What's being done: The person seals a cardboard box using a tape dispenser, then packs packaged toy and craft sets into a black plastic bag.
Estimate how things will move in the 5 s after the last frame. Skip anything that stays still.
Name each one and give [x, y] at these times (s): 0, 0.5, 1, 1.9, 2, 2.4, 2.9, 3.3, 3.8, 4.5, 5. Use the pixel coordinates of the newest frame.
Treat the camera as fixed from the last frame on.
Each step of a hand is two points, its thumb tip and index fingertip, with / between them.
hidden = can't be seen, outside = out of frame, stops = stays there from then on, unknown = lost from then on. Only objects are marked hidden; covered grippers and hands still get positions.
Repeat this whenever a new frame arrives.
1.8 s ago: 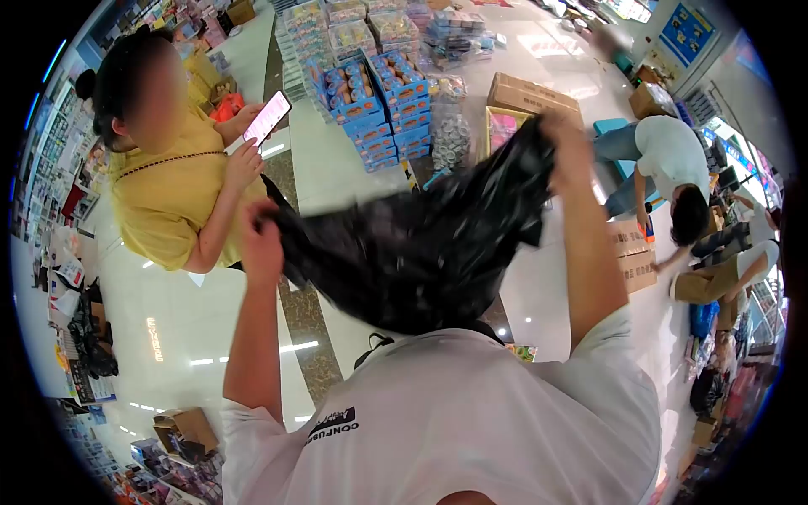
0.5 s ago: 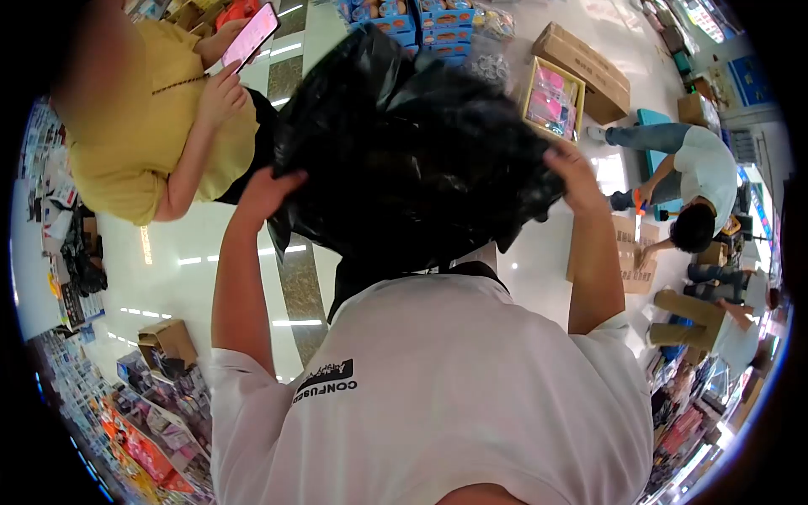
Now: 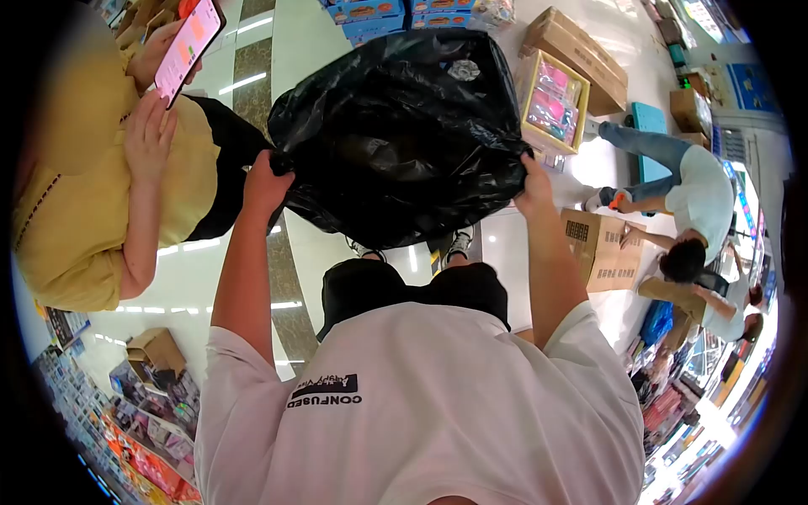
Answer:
black plastic bag: [398, 139] [385, 161] [373, 182] [379, 190] [383, 189] [366, 184] stops
stack of yellow craft set boxes: [553, 104] [553, 104] [553, 104] [553, 104] [553, 104] [555, 111] [548, 114] [546, 116] [483, 140] [388, 200] [396, 204]
left hand: [290, 173]/[277, 153] [294, 160]/[277, 133] [379, 220]/[368, 200] [376, 197]/[364, 185] [385, 194]/[377, 182] [459, 155]/[456, 146] [523, 117]/[520, 109] [526, 129]/[525, 120] [463, 194]/[442, 163] [396, 243]/[393, 235] [399, 238]/[393, 241]
right hand: [521, 154]/[514, 147] [470, 148]/[466, 147] [428, 185]/[428, 177] [528, 141]/[528, 140] [550, 153]/[550, 151] [587, 145]/[574, 139] [569, 152]/[561, 149] [567, 147]/[563, 137] [535, 174]/[528, 163] [422, 177]/[417, 181] [416, 175]/[414, 185]

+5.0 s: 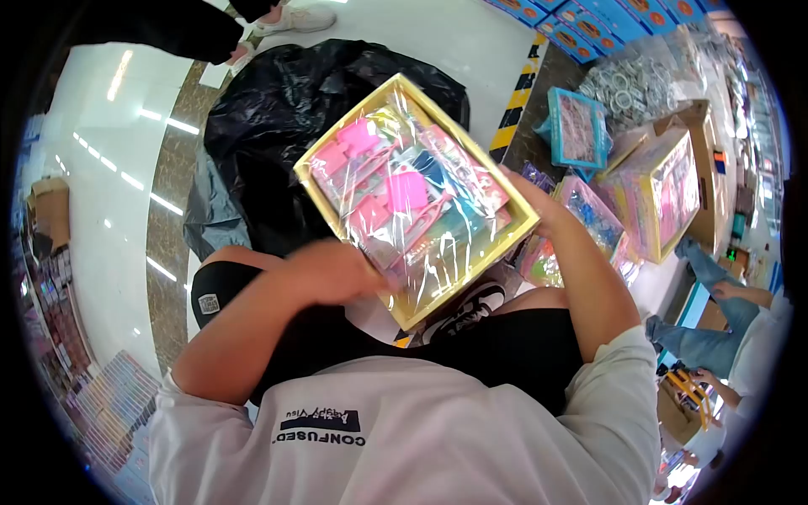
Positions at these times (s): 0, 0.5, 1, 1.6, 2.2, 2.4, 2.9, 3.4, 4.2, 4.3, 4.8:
black plastic bag: [297, 133] [297, 133] [297, 133] [297, 133] [297, 133] [297, 133] [297, 133] [303, 90] [357, 145] [355, 151] [357, 156]
stack of yellow craft set boxes: [414, 199] [379, 217] [379, 221] [379, 218] [413, 163] [386, 154] [286, 172] [283, 168] [248, 164] [249, 164] [223, 157]
left hand: [381, 288]/[362, 283] [341, 177]/[324, 142] [338, 131]/[337, 157] [349, 139]/[360, 159] [320, 104]/[340, 136] [306, 132]/[319, 149] [203, 121]/[218, 133] [388, 216]/[387, 197] [376, 209]/[386, 185] [374, 210]/[381, 185] [339, 174]/[332, 148]
right hand: [496, 168]/[473, 185] [450, 195]/[433, 207] [471, 188]/[450, 198] [435, 245]/[409, 253] [514, 122]/[475, 123] [495, 105]/[455, 107] [373, 147]/[374, 160] [416, 148]/[412, 147] [395, 178]/[398, 173] [368, 186]/[379, 185] [462, 213]/[459, 214]

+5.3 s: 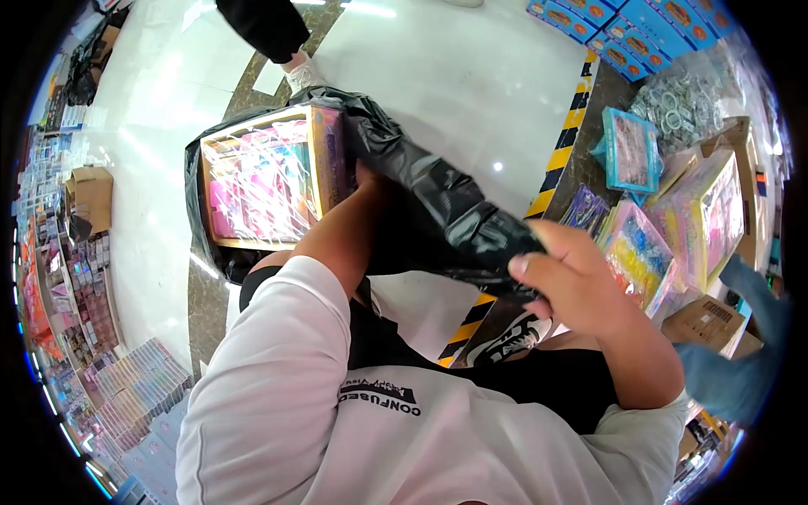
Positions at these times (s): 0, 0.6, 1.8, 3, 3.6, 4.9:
black plastic bag: [404, 189] [333, 193] [342, 185] [372, 171] [396, 162] [487, 134]
stack of yellow craft set boxes: [268, 179] [233, 188] [239, 210] [278, 169] [277, 163] [372, 142]
left hand: [392, 179]/[383, 157] [375, 189]/[376, 162] [313, 204]/[314, 157] [363, 162]/[375, 140] [365, 194]/[371, 183] [237, 116]/[228, 134]
right hand: [518, 260]/[514, 269] [548, 250]/[523, 239] [388, 121]/[391, 124] [495, 143]/[495, 126] [558, 94]/[553, 71] [739, 149]/[740, 133]

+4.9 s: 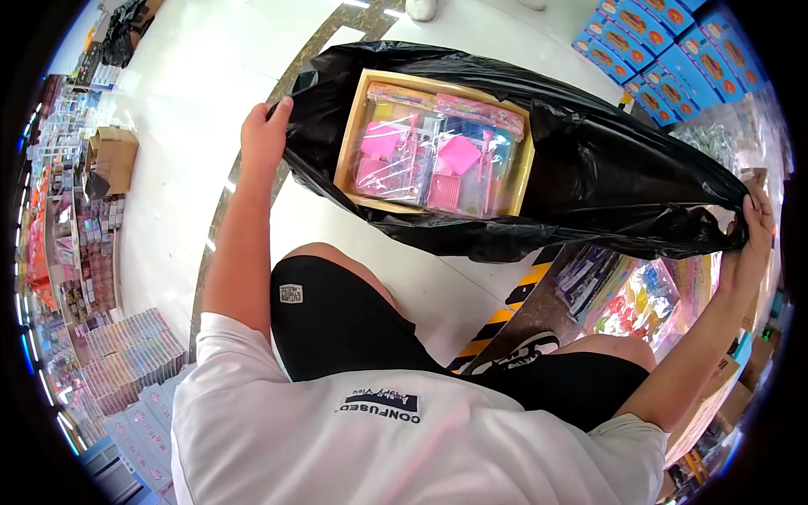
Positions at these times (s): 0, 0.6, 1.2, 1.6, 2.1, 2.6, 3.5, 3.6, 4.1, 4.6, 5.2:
black plastic bag: [543, 164] [564, 174] [571, 178] [557, 164] [521, 155] [469, 139] [497, 139] [490, 137] [507, 148] [521, 155] [520, 197]
stack of yellow craft set boxes: [436, 148] [436, 148] [441, 157] [436, 160] [441, 174] [432, 186] [435, 160] [447, 158] [479, 186] [504, 196] [529, 219]
left hand: [296, 103]/[282, 119] [367, 76]/[373, 62] [380, 116]/[387, 126] [363, 95]/[344, 63] [326, 97]/[310, 84] [345, 99]/[314, 66] [390, 69]/[392, 41] [411, 138]/[398, 102] [398, 124]/[404, 129] [373, 141]/[367, 117] [416, 178]/[411, 150]
right hand: [750, 202]/[753, 187] [664, 186]/[677, 159] [509, 250]/[507, 213] [510, 254]/[506, 216] [522, 203]/[535, 197] [534, 178]/[504, 179] [495, 194]/[497, 181] [500, 195]/[500, 180] [546, 190]/[547, 177] [576, 191]/[577, 183] [591, 197]/[584, 199]

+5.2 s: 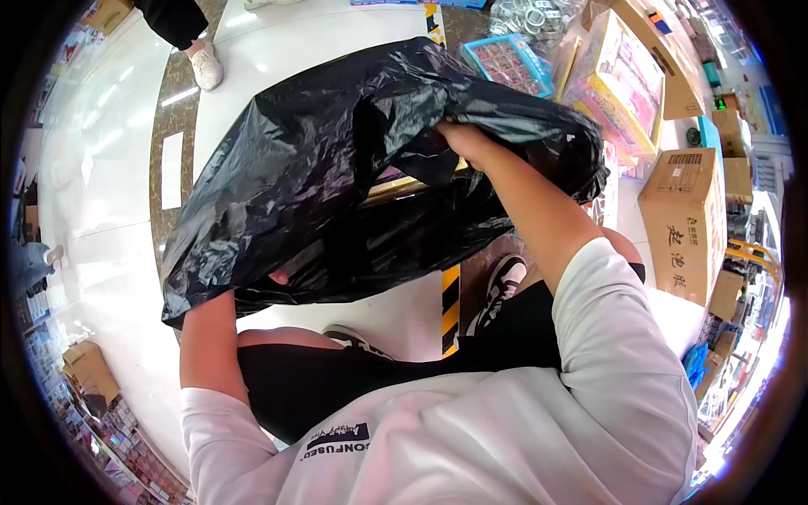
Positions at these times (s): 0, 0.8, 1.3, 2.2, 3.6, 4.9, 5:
black plastic bag: [366, 177] [372, 150] [465, 138] [459, 28] stops
stack of yellow craft set boxes: [398, 184] [366, 132] [107, 266] stops
stack of yellow craft set boxes: [619, 82] [619, 82] [623, 85] [604, 96] [637, 60] [536, 164] [533, 161]
left hand: [256, 240]/[247, 216] [287, 98]/[260, 78] outside/[496, 87] [629, 133]/[627, 110] [659, 63]/[648, 52] [393, 318]/[435, 313] [388, 315]/[429, 313]
right hand: [435, 123]/[434, 128] [466, 81]/[482, 32] [692, 76]/[696, 78] [659, 145]/[647, 152] [727, 135]/[705, 118] [675, 224]/[650, 200] [667, 218]/[645, 194]

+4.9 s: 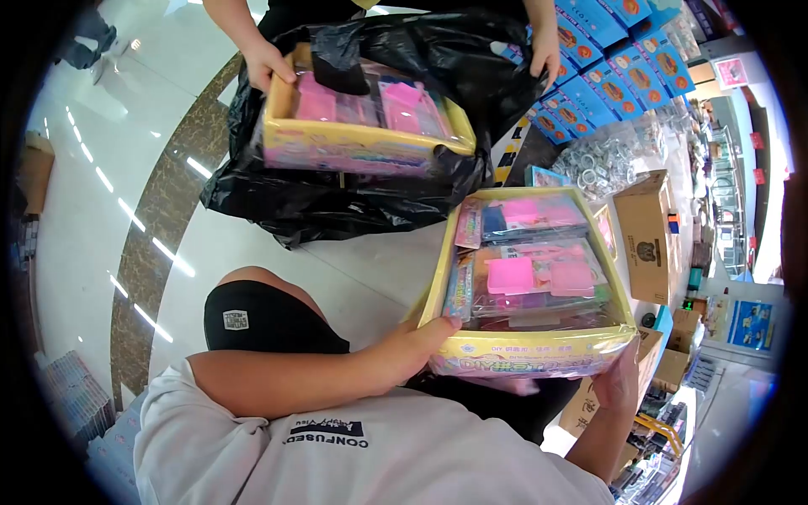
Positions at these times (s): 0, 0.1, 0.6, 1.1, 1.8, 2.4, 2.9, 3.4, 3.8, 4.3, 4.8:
stack of yellow craft set boxes: [533, 278] [532, 275] [525, 262] [486, 263] [482, 275] [476, 277] [464, 274] [466, 276] [464, 281] [469, 291] [515, 305]
left hand: [454, 318]/[462, 333] [450, 316]/[459, 331] [461, 324]/[472, 314] [427, 299]/[440, 320] [432, 300]/[453, 338] [430, 295]/[452, 335] [425, 287]/[451, 323] [430, 286]/[453, 323] [434, 300]/[447, 340] [450, 318]/[459, 336] [486, 371]/[481, 395]
right hand: [622, 342]/[609, 327] [621, 334]/[610, 320] [613, 325]/[608, 306] [583, 275]/[561, 260] [563, 255]/[555, 257] [547, 253]/[540, 260] [528, 263]/[529, 250] [527, 265]/[537, 243] [552, 255]/[543, 250] [540, 255]/[536, 252] [632, 294]/[620, 288]

